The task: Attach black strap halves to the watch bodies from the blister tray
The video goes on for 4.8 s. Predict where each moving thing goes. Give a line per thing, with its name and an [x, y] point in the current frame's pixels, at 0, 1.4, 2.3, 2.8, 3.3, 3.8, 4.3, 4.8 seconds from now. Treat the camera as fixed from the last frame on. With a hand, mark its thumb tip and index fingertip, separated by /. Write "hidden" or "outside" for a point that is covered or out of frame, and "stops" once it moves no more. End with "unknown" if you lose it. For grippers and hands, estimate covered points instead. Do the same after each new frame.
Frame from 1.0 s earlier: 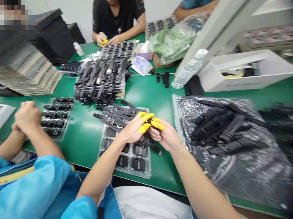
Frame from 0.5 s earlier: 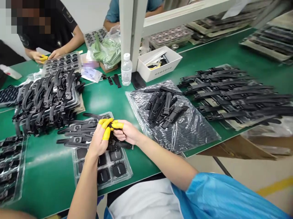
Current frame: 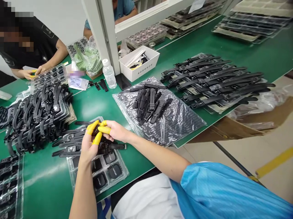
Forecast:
black smartwatch with strap: [99, 130] [104, 147] stops
black smartwatch body: hidden [96, 166] [92, 133] [98, 135] [99, 135] [95, 136] [62, 142] [97, 135]
black strap halves: hidden [145, 90] [109, 135] [109, 140] [111, 142] [109, 138] [89, 143] [110, 141]
left hand: [99, 133]/[99, 121] [97, 164]/[98, 161] [94, 137]/[92, 129] [96, 140]/[100, 129] [100, 139]/[102, 129] [99, 137]/[98, 130] [65, 136]/[66, 136] [96, 139]/[100, 128]
right hand: [97, 129]/[101, 130] [137, 95]/[141, 88] [98, 133]/[103, 133] [98, 139]/[102, 139] [98, 137]/[105, 137] [97, 134]/[102, 134] [97, 135]/[105, 135] [96, 139]/[102, 138]

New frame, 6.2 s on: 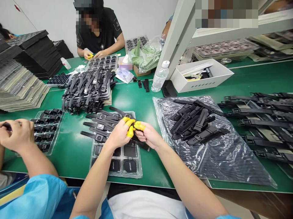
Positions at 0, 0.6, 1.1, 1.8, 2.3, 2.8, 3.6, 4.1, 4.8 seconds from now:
black smartwatch body: [132, 124] [126, 117] [131, 141] [130, 149] stops
black strap halves: [139, 135] [137, 125] [143, 141] [143, 156] stops
black smartwatch body: hidden hidden hidden hidden [111, 148] [111, 136] [132, 122] [135, 125] [109, 116]
black strap halves: hidden hidden hidden [199, 109] [189, 114] [184, 121] [140, 132] [142, 138] [126, 122]
left hand: [132, 128]/[136, 121] [123, 121]/[126, 110] [113, 139]/[118, 139] [119, 144]/[119, 143] [108, 152]/[110, 150] [113, 140]/[114, 132] [134, 124]/[136, 118] [132, 127]/[138, 121] [72, 117]/[81, 118]
right hand: [133, 125]/[137, 128] [133, 125]/[132, 126] [145, 119]/[142, 122] [193, 108]/[202, 103] [179, 116]/[187, 113] [184, 101]/[181, 104] [135, 124]/[136, 127] [136, 123]/[140, 127] [132, 127]/[136, 134]

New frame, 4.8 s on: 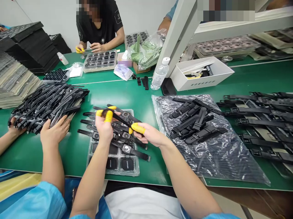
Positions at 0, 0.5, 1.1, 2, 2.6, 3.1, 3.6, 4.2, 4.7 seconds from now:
black smartwatch body: [106, 114] [130, 120] [131, 121] [126, 120] [121, 117] [107, 146] [110, 147] stops
black strap halves: [124, 120] [137, 135] [138, 135] [135, 135] [135, 123] [121, 149] [124, 153] stops
black strap halves: hidden hidden hidden hidden hidden hidden hidden [182, 108] [191, 107]
left hand: [67, 115]/[77, 116] [126, 125]/[134, 115] [129, 124]/[136, 115] [129, 123]/[134, 115] [122, 119]/[125, 108] [95, 145]/[100, 146] [91, 147]/[91, 146] [91, 152]/[89, 148] [88, 152]/[92, 149]
right hand: [130, 126]/[133, 132] [130, 125]/[132, 127] [133, 122]/[136, 124] [134, 123]/[136, 122] [133, 123]/[132, 122] [125, 150]/[123, 150] [125, 143]/[127, 143] [177, 108]/[178, 106] [186, 110]/[187, 106]

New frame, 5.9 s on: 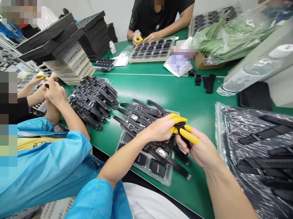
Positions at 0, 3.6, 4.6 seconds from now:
black smartwatch body: [179, 126] [182, 118] [182, 123]
left hand: [169, 128]/[186, 121] [175, 121]/[189, 114] [170, 125]/[187, 119]
right hand: [179, 129]/[180, 136] [180, 126]/[183, 128] [183, 126]/[185, 130]

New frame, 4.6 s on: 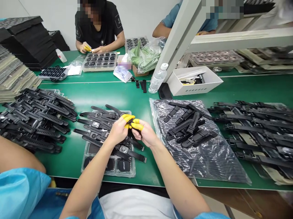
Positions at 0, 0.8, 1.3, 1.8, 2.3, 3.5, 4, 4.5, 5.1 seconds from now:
black smartwatch body: [130, 122] [132, 124] [132, 124] [130, 117] [108, 125] [92, 147] stops
black strap halves: [136, 134] [136, 139] [135, 140] [140, 122] [121, 124] [107, 151] [107, 151] hidden hidden
black smartwatch body: hidden hidden hidden hidden [110, 162] [112, 163] [117, 160] [131, 120] [131, 120]
black strap halves: hidden hidden hidden hidden hidden [167, 111] [161, 113] [138, 131] [137, 128]
left hand: [125, 125]/[134, 117] [130, 128]/[135, 121] [130, 128]/[135, 120] [128, 121]/[132, 109] [91, 126]/[96, 123] [123, 171]/[120, 167] [122, 163]/[122, 163] [126, 122]/[135, 113] [129, 123]/[136, 115]
right hand: [130, 124]/[133, 126] [131, 124]/[135, 127] [131, 124]/[136, 127] [132, 119]/[133, 120] [151, 111]/[155, 108] [168, 117]/[170, 109] [159, 109]/[157, 105] [133, 123]/[132, 125] [135, 120]/[136, 125]

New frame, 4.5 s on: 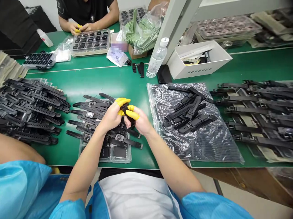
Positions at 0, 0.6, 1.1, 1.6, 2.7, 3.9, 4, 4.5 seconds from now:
black smartwatch body: [124, 108] [125, 108] [124, 110] [119, 108] [125, 111] [117, 106] [115, 119] [121, 152]
black strap halves: [131, 119] [131, 116] [130, 125] [132, 120] [131, 125] [133, 113] [131, 123] [134, 157]
left hand: [120, 111]/[129, 100] [123, 111]/[130, 102] [123, 114]/[127, 108] [125, 109]/[123, 105] [121, 112]/[130, 105] [112, 111]/[120, 101] [105, 119]/[112, 117] [106, 144]/[109, 145]
right hand: [125, 111]/[126, 113] [128, 108]/[130, 113] [126, 109]/[130, 115] [127, 108]/[127, 114] [124, 113]/[128, 115] [133, 117]/[133, 119] [137, 129]/[136, 132] [136, 159]/[136, 156]

